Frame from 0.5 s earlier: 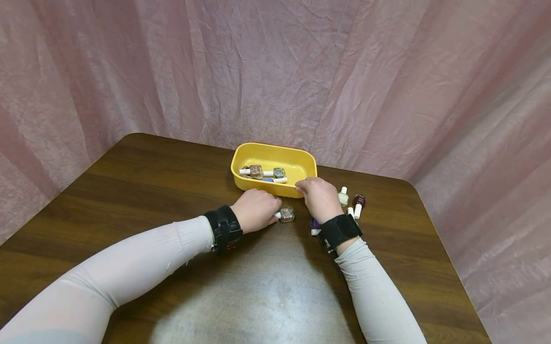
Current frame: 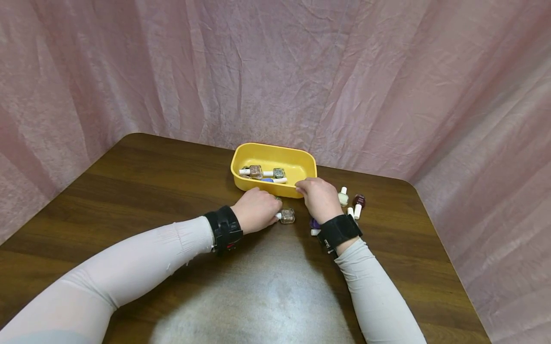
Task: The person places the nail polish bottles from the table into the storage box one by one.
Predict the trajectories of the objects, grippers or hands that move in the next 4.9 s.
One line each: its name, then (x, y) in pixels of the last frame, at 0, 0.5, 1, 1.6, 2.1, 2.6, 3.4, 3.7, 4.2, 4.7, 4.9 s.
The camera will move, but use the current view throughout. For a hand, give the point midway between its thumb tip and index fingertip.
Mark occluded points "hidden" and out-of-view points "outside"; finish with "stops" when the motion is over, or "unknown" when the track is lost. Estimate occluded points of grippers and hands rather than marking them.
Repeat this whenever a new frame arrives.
silver glitter nail polish bottle with white cap: (286, 216) (287, 216) (288, 209) (287, 194) (283, 181) (283, 172) (280, 170) (279, 171) stops
left hand: (272, 215) (273, 214) (273, 208) (272, 194) (269, 183) (268, 175) stops

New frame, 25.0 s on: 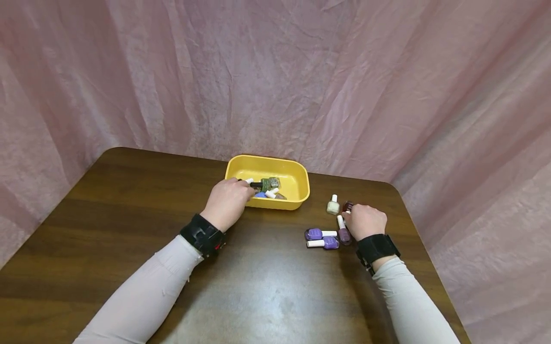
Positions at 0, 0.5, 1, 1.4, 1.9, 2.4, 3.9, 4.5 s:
dark red nail polish bottle with white cap: (348, 207) (347, 208) (346, 209) (347, 210) (347, 204) (335, 195) (291, 181) hidden
right hand: (345, 217) (347, 218) (349, 219) (350, 219) (351, 215) (339, 206) (296, 190) unknown

